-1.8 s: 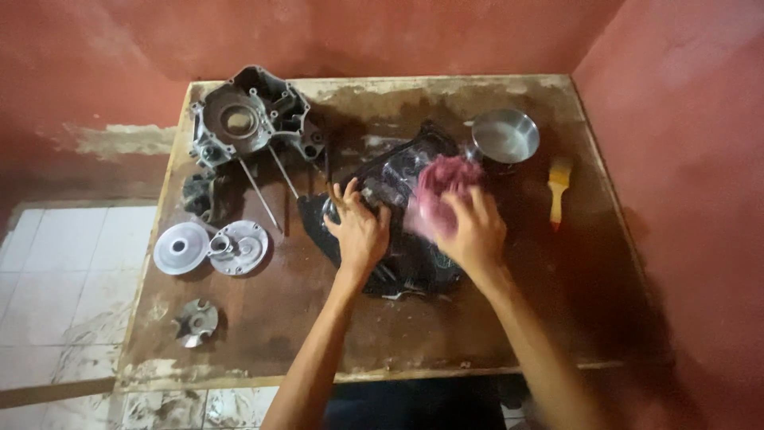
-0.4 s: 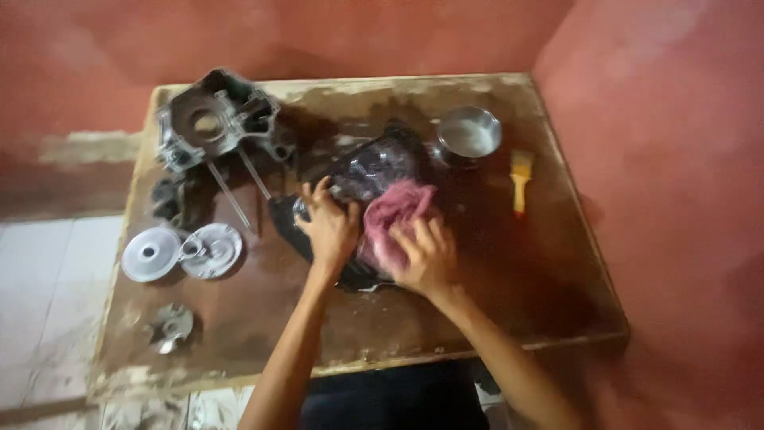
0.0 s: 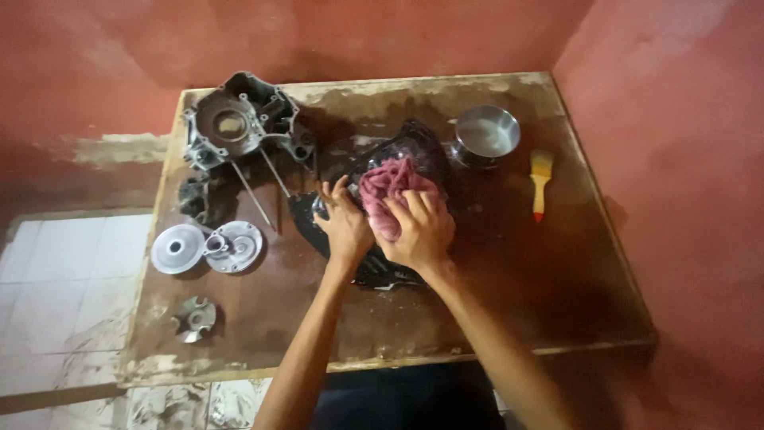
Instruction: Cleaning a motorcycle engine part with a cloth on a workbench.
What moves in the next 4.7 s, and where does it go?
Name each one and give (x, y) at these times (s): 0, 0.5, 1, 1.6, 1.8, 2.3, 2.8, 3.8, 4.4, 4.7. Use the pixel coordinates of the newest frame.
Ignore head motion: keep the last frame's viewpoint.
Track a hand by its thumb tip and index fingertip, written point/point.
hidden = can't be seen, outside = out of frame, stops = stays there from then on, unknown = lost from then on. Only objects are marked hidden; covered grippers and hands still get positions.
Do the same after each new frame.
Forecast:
pink cleaning cloth: (394, 195) (392, 170) (392, 172) (400, 227) (430, 189) (434, 182) (446, 197) (451, 190) (427, 223) (451, 179)
left hand: (372, 207)/(340, 179) (371, 206)/(346, 191) (371, 207)/(347, 187) (374, 207)/(346, 188) (373, 207)/(345, 187) (373, 206)/(346, 186) (373, 207)/(345, 188) (379, 204)/(367, 184) (376, 207)/(362, 192) (385, 206)/(363, 192)
right hand: (383, 219)/(393, 199) (385, 204)/(392, 182) (379, 200)/(389, 178) (396, 246)/(409, 232) (410, 210)/(423, 199) (414, 207)/(430, 193) (430, 207)/(437, 197) (432, 211)/(452, 201) (413, 232)/(422, 229) (436, 183)/(456, 160)

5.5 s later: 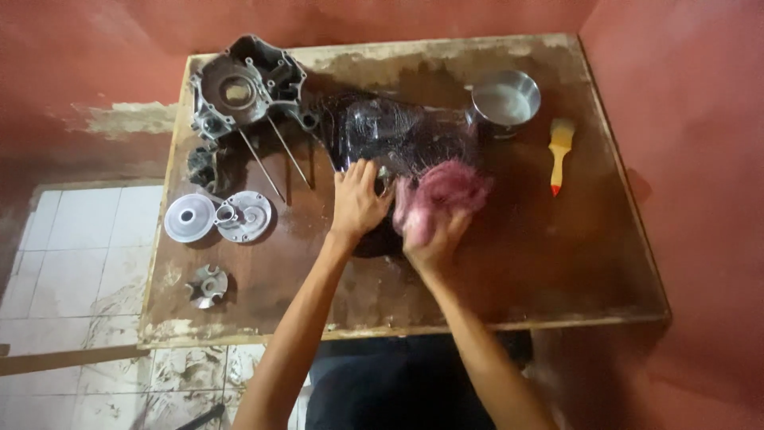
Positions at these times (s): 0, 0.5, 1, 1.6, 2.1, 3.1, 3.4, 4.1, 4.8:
pink cleaning cloth: (439, 198) (409, 199) (429, 135) (441, 155) (439, 154) (437, 202) (471, 168) (413, 235) (457, 217)
left hand: (399, 183)/(376, 170) (380, 187)/(369, 170) (403, 180)/(385, 174) (410, 185)/(391, 173) (411, 183)/(391, 172) (411, 182)/(390, 174) (408, 183)/(390, 174) (405, 176)/(385, 171) (409, 175)/(391, 171)
right hand: (462, 175)/(473, 163) (440, 186)/(481, 174) (415, 146)/(431, 138) (428, 172)/(437, 162) (420, 173)/(436, 165) (443, 172)/(453, 154) (474, 146)/(465, 153) (398, 250)/(407, 240) (437, 214)/(449, 217)

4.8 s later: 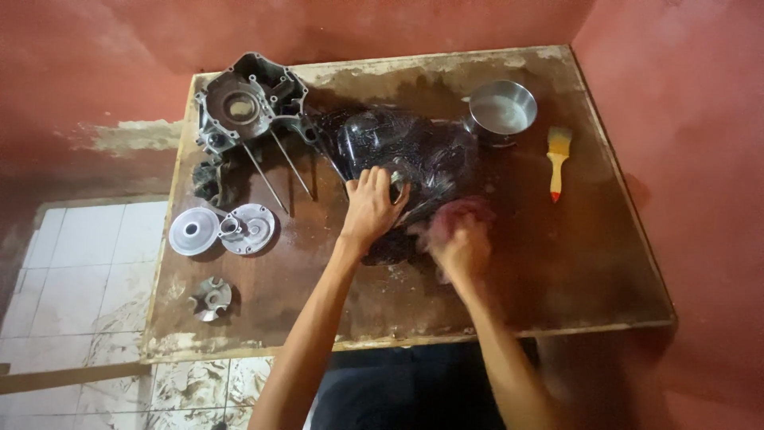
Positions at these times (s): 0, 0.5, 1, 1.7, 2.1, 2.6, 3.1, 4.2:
pink cleaning cloth: (455, 226) (465, 198) (446, 121) (409, 142) (350, 145) (321, 123) (430, 136) (376, 113)
glossy black motorcycle tank: (400, 173) (404, 175) (396, 173) (388, 173) (390, 172) (385, 167) (390, 172) (380, 191)
left hand: (407, 185)/(389, 181) (412, 190)/(391, 183) (409, 189)/(391, 182) (404, 191)/(388, 175) (405, 194)/(388, 175) (409, 194)/(389, 179) (411, 193)/(393, 176) (375, 180)/(357, 174)
right hand: (435, 223)/(448, 226) (470, 197)/(481, 169) (447, 120)/(445, 113) (407, 166)/(412, 155) (350, 171)/(348, 148) (324, 134)/(346, 129) (426, 152)/(432, 141) (374, 112)/(378, 101)

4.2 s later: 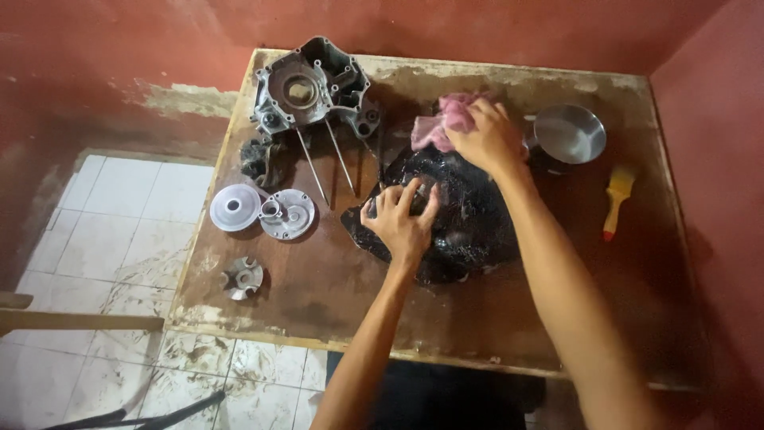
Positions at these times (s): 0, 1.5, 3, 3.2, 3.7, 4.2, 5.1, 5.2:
pink cleaning cloth: (446, 123) (493, 128) (464, 125) (510, 194) (471, 134) (514, 171) (514, 173) (510, 159)
glossy black motorcycle tank: (439, 205) (451, 189) (446, 193) (444, 187) stops
right hand: (446, 122)/(450, 110) (493, 122)/(470, 128) (459, 139)/(461, 115) (488, 214)/(494, 197) (465, 137)/(470, 113) (517, 169)/(509, 179) (511, 172)/(520, 168) (511, 151)/(510, 159)

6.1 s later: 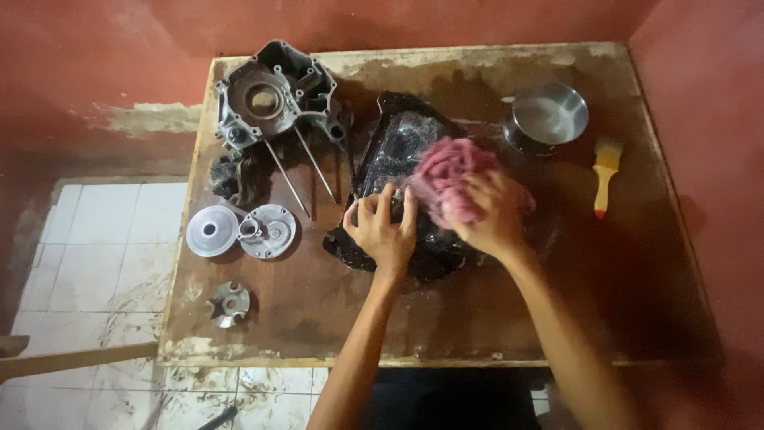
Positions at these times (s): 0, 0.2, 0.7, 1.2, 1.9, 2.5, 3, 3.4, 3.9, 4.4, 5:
pink cleaning cloth: (456, 179) (452, 135) (461, 183) (425, 160) (483, 229) (477, 142) (413, 97) (525, 187) (443, 116) (519, 177) (421, 109)
glossy black motorcycle tank: (412, 191) (416, 192) (413, 190) (409, 193) (423, 195) (431, 190) (429, 193) (434, 191) (432, 198) (434, 189) (434, 200)
left hand: (408, 193)/(391, 185) (409, 191)/(392, 185) (411, 193)/(394, 185) (404, 192)/(388, 181) (405, 194)/(390, 186) (401, 188)/(387, 182) (408, 193)/(394, 186) (407, 190)/(393, 182) (414, 195)/(400, 188) (413, 192)/(401, 184) (418, 196)/(407, 188)
right hand: (457, 205)/(460, 195) (450, 145)/(451, 128) (444, 205)/(447, 185) (419, 192)/(421, 173) (521, 185)/(538, 175) (482, 147)/(477, 133) (415, 96)/(409, 97) (532, 188)/(519, 177) (435, 108)/(444, 94) (518, 181)/(510, 163) (420, 103)/(413, 95)

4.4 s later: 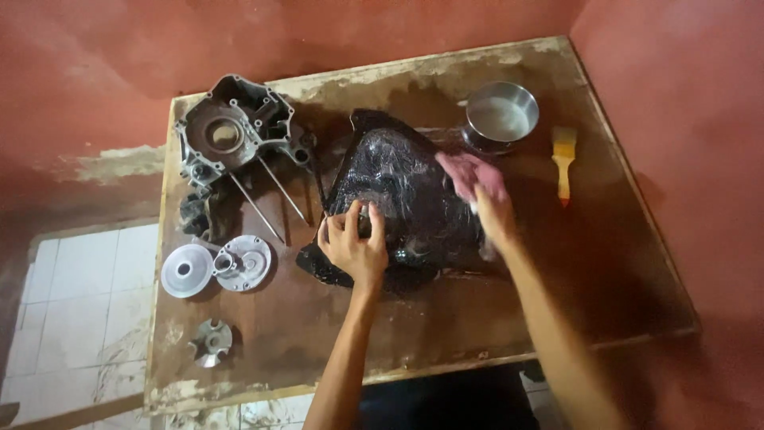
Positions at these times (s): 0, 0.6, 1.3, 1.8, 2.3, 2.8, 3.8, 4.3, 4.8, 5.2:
pink cleaning cloth: (473, 179) (369, 128) (419, 220) (385, 163) (439, 152) (445, 183) (404, 198) (443, 223) (441, 249) (359, 266)
left hand: (371, 208)/(360, 202) (378, 211)/(366, 206) (373, 208)/(359, 202) (373, 211)/(361, 203) (374, 211)/(364, 204) (374, 209)/(363, 202) (374, 211)/(362, 199) (376, 210)/(362, 202) (378, 207)/(369, 198) (376, 210)/(376, 191)
right hand: (472, 183)/(463, 167) (367, 123)/(361, 116) (411, 234)/(405, 207) (389, 181)/(391, 167) (438, 157)/(447, 145) (445, 181)/(440, 178) (398, 229)/(402, 206) (449, 246)/(462, 245) (418, 287)/(428, 277) (336, 286)/(328, 276)

